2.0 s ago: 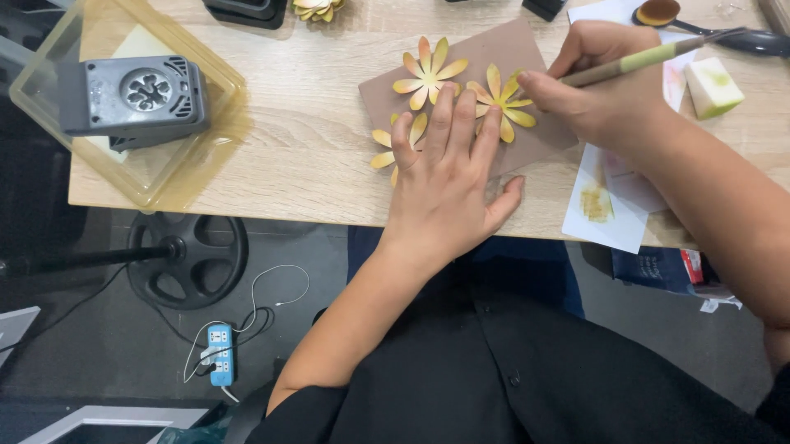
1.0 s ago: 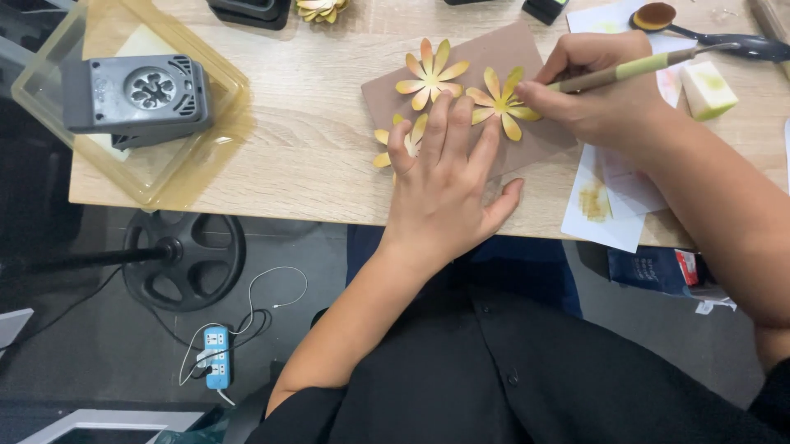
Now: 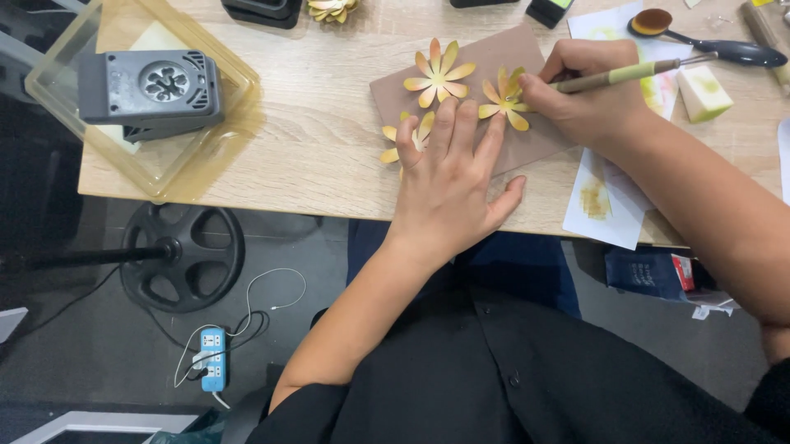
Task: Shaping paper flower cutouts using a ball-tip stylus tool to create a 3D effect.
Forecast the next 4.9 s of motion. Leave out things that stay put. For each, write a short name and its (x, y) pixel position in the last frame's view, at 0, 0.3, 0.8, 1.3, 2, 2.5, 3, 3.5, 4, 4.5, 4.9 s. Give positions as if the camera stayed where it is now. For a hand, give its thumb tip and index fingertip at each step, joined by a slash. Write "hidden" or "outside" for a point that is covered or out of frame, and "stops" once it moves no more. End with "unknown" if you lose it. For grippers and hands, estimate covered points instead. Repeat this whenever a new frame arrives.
brown and green stylus tool: (615, 76) (622, 46) (587, 37) (594, 38) (597, 40) (574, 62) outside (621, 31) (585, 67) (634, 28) (630, 55)
yellow paper flower cutout: (505, 104) (503, 106) (503, 101) (507, 100) (509, 103) (505, 119) (429, 91) stops
yellow and pink paper flower cutout: (411, 143) (411, 143) (411, 143) (411, 143) (411, 143) (411, 143) (411, 143) (411, 143) (451, 153) (530, 118) (521, 119)
left hand: (519, 175)/(496, 118) (520, 179)/(493, 118) (521, 177)/(494, 122) (521, 177)/(496, 116) (520, 176)/(497, 114) (427, 190)/(402, 166) (438, 212)/(423, 182) (463, 188)/(441, 143) (453, 188)/(442, 148) (515, 100)/(537, 90) (531, 166)/(510, 129)
right hand: (522, 75)/(548, 92) (534, 54)/(560, 42) (503, 53)/(540, 69) (509, 67)/(547, 82) (508, 61)/(547, 81) (502, 99)/(509, 87) outside/(476, 7) (553, 47)/(558, 28) (538, 105)/(541, 46) (580, 9)/(568, 32) (549, 79)/(556, 64)

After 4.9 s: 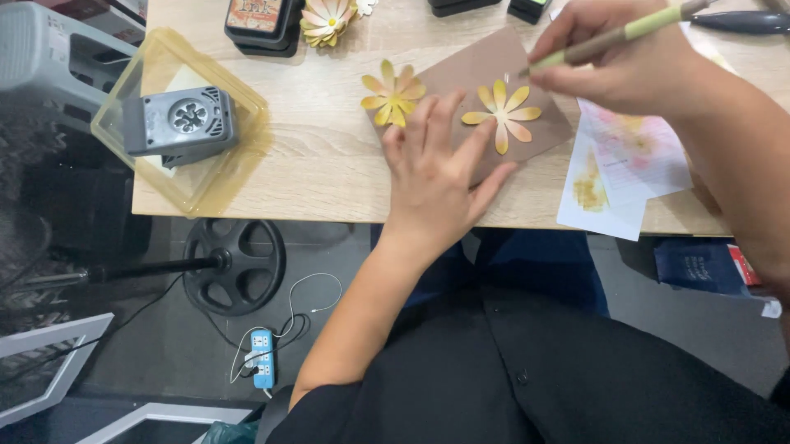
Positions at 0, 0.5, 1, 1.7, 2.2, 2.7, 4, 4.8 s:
brown and green stylus tool: (607, 41) (595, 81) (599, 77) (614, 79) (611, 69) (614, 65) (606, 62) (616, 54)
left hand: (514, 161)/(489, 127) (515, 164)/(487, 127) (515, 167)/(503, 111) (517, 168)/(497, 122) stops
right hand: (529, 74)/(535, 59) (526, 120)/(533, 124) (520, 121)/(535, 124) (553, 129)/(557, 142) (562, 114)/(565, 121) (560, 108)/(566, 116) (537, 92)/(536, 100) (551, 90)/(550, 94)

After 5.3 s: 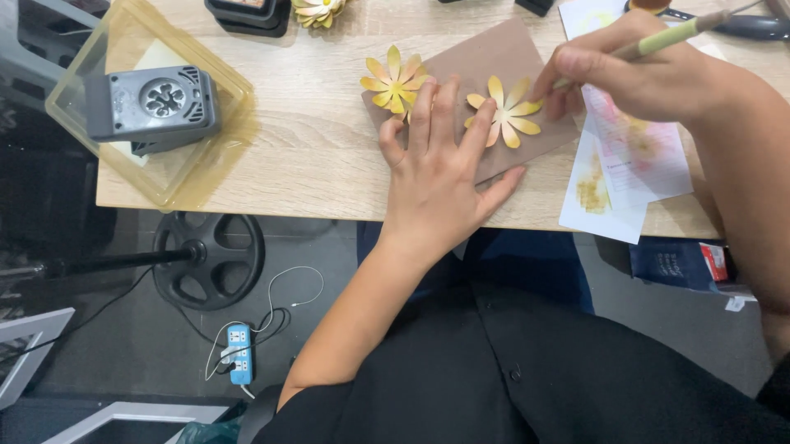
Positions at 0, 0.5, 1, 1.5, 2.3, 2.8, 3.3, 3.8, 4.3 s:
brown and green stylus tool: (636, 49) (613, 72) (633, 58) (632, 59) (636, 56) (610, 73) (598, 64) (610, 70) (627, 57)
yellow and pink paper flower cutout: (504, 113) (502, 114) (504, 115) (505, 115) (507, 114) (526, 128) (499, 108) stops
left hand: (521, 165)/(489, 105) (518, 166)/(498, 115) (518, 167)/(499, 116) (518, 166)/(501, 116) (522, 166)/(502, 118) (523, 163)/(516, 129) (518, 164)/(489, 103) (524, 168)/(496, 108) (522, 169)/(497, 110)
right hand: (555, 58)/(536, 98) (529, 104)/(551, 115) (544, 95)/(563, 99) (541, 92)/(569, 95) (557, 94)/(573, 98) (520, 101)/(527, 93) (503, 64)/(513, 59) (521, 86)/(557, 101) (534, 79)/(570, 95)

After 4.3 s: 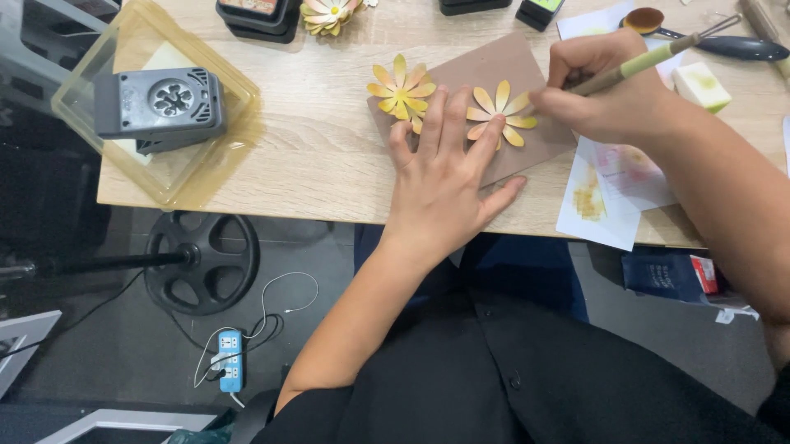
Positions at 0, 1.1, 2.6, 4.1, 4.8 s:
brown and green stylus tool: (621, 72) (613, 70) (593, 86) (619, 76) (614, 70)
right hand: (532, 90)/(567, 106) (516, 82)/(557, 98) (512, 81)/(515, 86) (544, 103)/(573, 117) (546, 99)/(581, 106)

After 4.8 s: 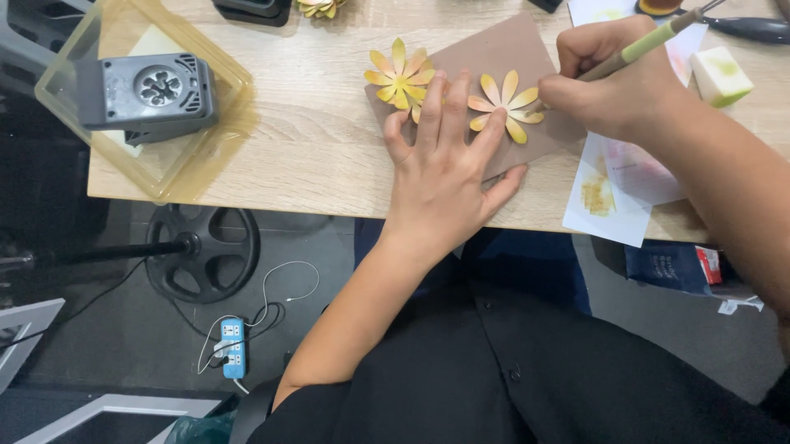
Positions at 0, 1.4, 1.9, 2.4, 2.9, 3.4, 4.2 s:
brown and green stylus tool: (630, 54) (628, 33) (629, 31) (613, 45) (617, 43) (646, 6) (654, 28)
yellow and pink paper flower cutout: (504, 107) (506, 108) (506, 108) (506, 107) (508, 108) (509, 105) (499, 77)
left hand: (520, 162)/(498, 114) (521, 160)/(499, 112) (520, 161)/(498, 113) (520, 163)/(499, 114) (521, 163)/(499, 112) (535, 151)/(498, 118) (507, 40)/outside
right hand: (555, 86)/(592, 94) (539, 64)/(575, 74) (541, 55)/(576, 67) (520, 62)/(561, 78) (523, 48)/(566, 73) (561, 4)/(572, 16) (557, 55)/(560, 45)

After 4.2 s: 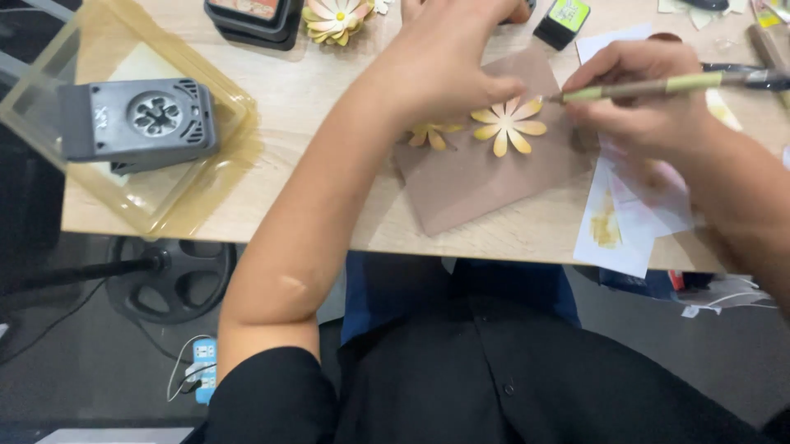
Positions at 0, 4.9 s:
brown and green stylus tool: (660, 86) (648, 123)
left hand: (518, 89)/(520, 26) (520, 120)/(516, 26)
right hand: (564, 103)/(566, 93) (576, 118)/(574, 122)

